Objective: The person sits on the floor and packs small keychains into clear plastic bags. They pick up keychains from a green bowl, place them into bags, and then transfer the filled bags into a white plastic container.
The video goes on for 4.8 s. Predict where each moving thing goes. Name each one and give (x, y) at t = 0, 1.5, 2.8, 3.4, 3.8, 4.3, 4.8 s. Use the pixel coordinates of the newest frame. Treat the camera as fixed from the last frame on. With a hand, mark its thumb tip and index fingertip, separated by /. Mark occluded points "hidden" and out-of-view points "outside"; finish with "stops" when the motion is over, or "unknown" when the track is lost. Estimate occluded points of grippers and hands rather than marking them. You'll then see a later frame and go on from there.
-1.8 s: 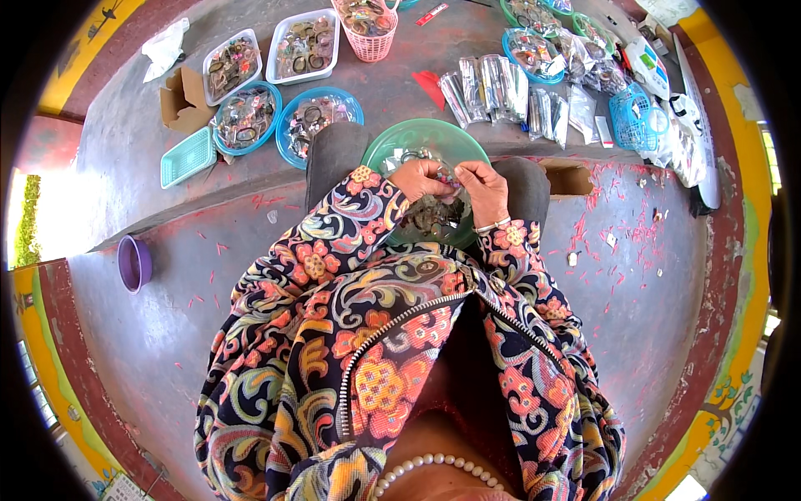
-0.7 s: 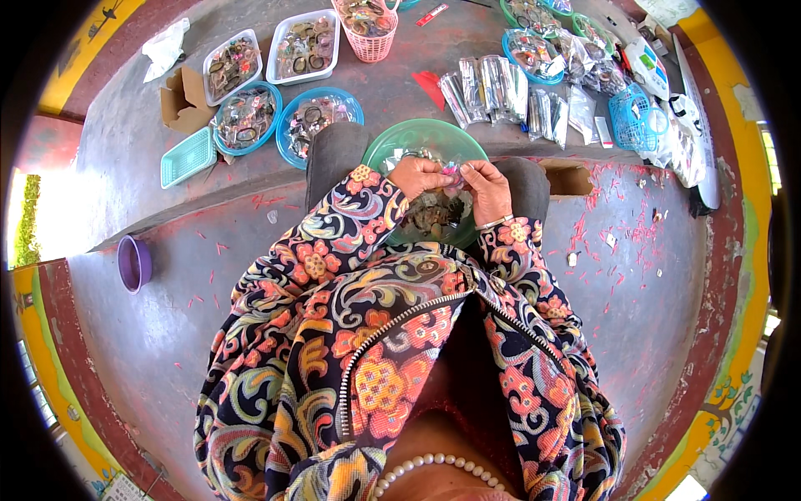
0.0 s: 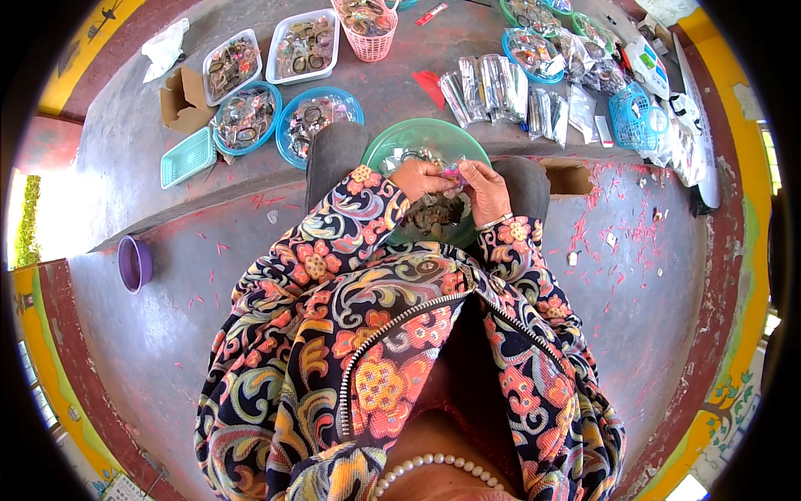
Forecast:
green plastic bowl: (425, 183) (425, 183) (430, 180) (443, 190) (446, 191) (444, 186) (444, 183)
clear bag with pink and purple trinket: (453, 178) (442, 170) (437, 164) (279, 147) hidden hidden hidden
left hand: (451, 184)/(453, 187) (436, 155)/(437, 158) (429, 141)/(436, 146) (263, 147)/(268, 148) (297, 132)/(297, 135) (327, 140)/(329, 140) (423, 141)/(422, 138)
right hand: (464, 168)/(459, 168) (448, 183)/(444, 179) (434, 236)/(439, 241) (459, 241)/(459, 245) (463, 242)/(464, 247) (460, 240)/(462, 247) (455, 239)/(458, 242)

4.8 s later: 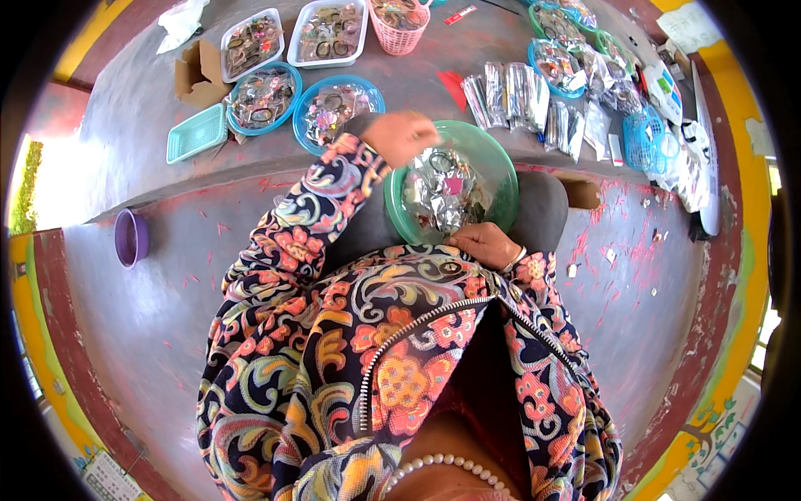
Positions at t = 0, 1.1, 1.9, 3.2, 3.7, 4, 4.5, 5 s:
green plastic bowl: (451, 184) (450, 189) (436, 192) stops
clear bag with white trinket: hidden (452, 209) (477, 161) (455, 184) (456, 184) (453, 183) (448, 179) (448, 169)
left hand: (434, 140)/(432, 137) (450, 195)/(457, 193) (454, 162)/(463, 160) (457, 176)/(460, 170) (453, 168)/(454, 173) (455, 174)/(457, 176) (455, 169)/(454, 169) (450, 156)/(452, 160)
right hand: (455, 241)/(456, 245) (449, 241)/(450, 245) (498, 165)/(488, 161) (476, 173)/(476, 173) (471, 176)/(470, 172) stops

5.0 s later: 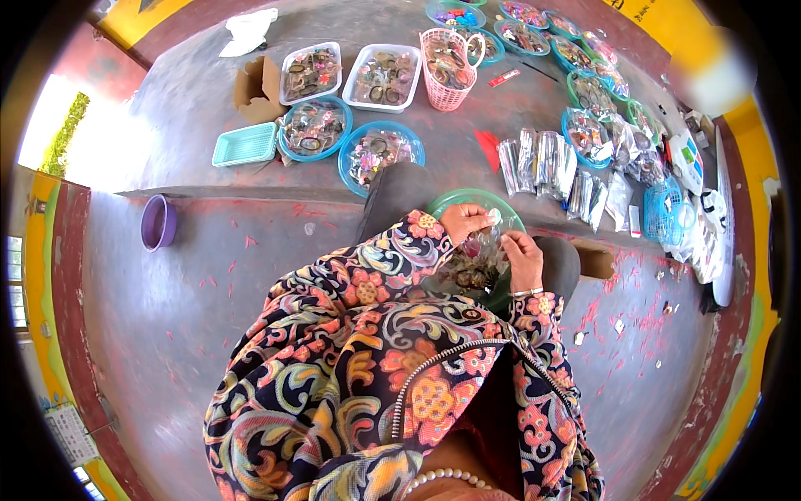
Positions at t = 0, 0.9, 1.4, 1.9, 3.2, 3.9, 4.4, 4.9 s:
green plastic bowl: (473, 248) (473, 254) (475, 270) (482, 270) (490, 251) (489, 247) stops
clear bag with white trinket: (487, 230) (393, 129) (361, 83) hidden hidden hidden hidden hidden
left hand: (491, 218)/(491, 222) (390, 117)/(389, 118) (370, 79)/(371, 84) (375, 116)/(380, 116) (508, 224)/(510, 217) (480, 196)/(489, 202) (481, 198)/(489, 208) (484, 203)/(486, 201)
right hand: (505, 239)/(504, 236) (520, 236)/(528, 230) (524, 252)/(536, 243) (534, 251)/(542, 242) (540, 230)/(544, 214) (493, 246)/(509, 228) (492, 231)/(498, 227) (503, 227)/(506, 227)

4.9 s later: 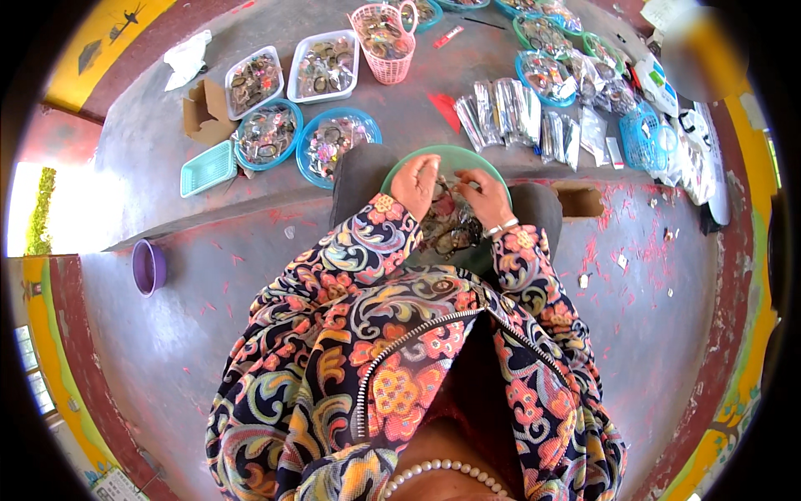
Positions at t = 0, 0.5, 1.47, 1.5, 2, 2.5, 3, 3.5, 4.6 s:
green plastic bowl: (446, 208) (444, 208) (444, 208) (444, 208) (444, 208) (444, 208) (451, 210) (471, 211) (481, 219)
clear bag with beaded trinket: (453, 190) (469, 199) (462, 187) (462, 187) (459, 190) (459, 195) (463, 184) (298, 146) hidden
left hand: (432, 165)/(436, 162) (461, 200)/(464, 195) (453, 187)/(454, 191) (454, 186)/(455, 192) (455, 186)/(457, 192) (460, 195)/(461, 201) (459, 186)/(464, 189) (300, 147)/(307, 147) (327, 189)/(327, 188)
right hand: (461, 184)/(464, 184) (482, 181)/(483, 181) (476, 182)/(472, 182) (476, 182)/(472, 182) (475, 181)/(470, 185) (472, 185)/(469, 190) (495, 182)/(504, 163) (520, 196)/(526, 188) (531, 203)/(538, 199)

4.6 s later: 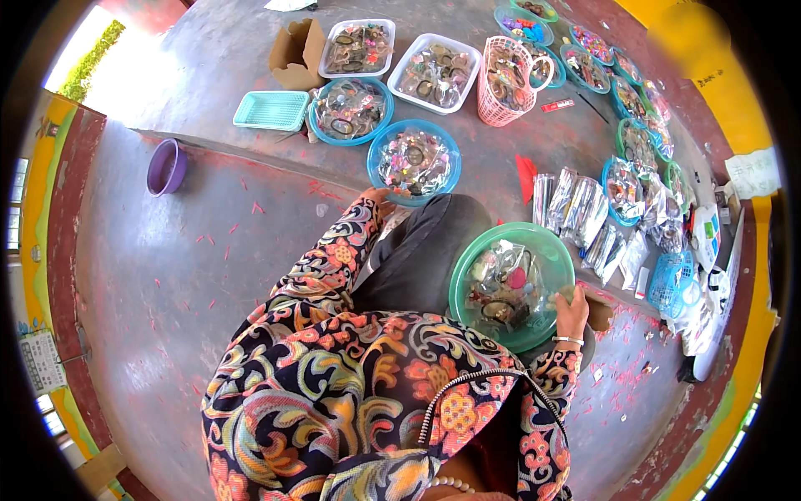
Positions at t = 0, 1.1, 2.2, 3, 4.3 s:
white rectangular plastic basket: (436, 73) (434, 72) (408, 46) (515, 160) (490, 182)
left hand: (385, 189)/(384, 187) (415, 117)/(411, 104) (390, 94)/(394, 96) (484, 190)/(480, 187) (418, 198)/(410, 202)

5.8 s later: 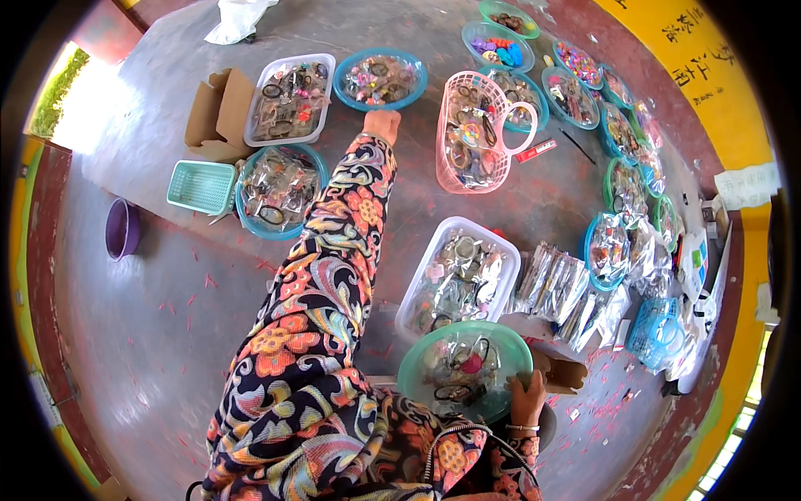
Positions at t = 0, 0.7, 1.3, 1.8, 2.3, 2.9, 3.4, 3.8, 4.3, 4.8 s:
green plastic bowl: (466, 372) (467, 360) (468, 348) (465, 353) (461, 360) (455, 368) (456, 353) (457, 335) (466, 348) (458, 352)
round blue basket of colorful trinkets: (380, 80) (381, 28) stops
round blue basket of bagged dark rings: (282, 190) (282, 190) (300, 182) (357, 168) (378, 126) (368, 79) stops
left hand: (396, 118)/(398, 118) (268, 174)/(263, 173) (309, 210)/(310, 212) (353, 187)/(357, 189) (373, 157)/(383, 152) (382, 125)/(378, 124) (409, 185)/(405, 184) (435, 229)/(430, 213) (385, 169)/(401, 161) (306, 132)/(309, 131)
right hand: (514, 381)/(524, 378) (520, 367)/(527, 365) (519, 356)/(526, 353) (517, 359)/(524, 357) (514, 362)/(521, 361) (511, 368)/(517, 366) (509, 357)/(518, 351) (509, 346)/(517, 338) (514, 356)/(523, 351) (512, 362)/(520, 359)

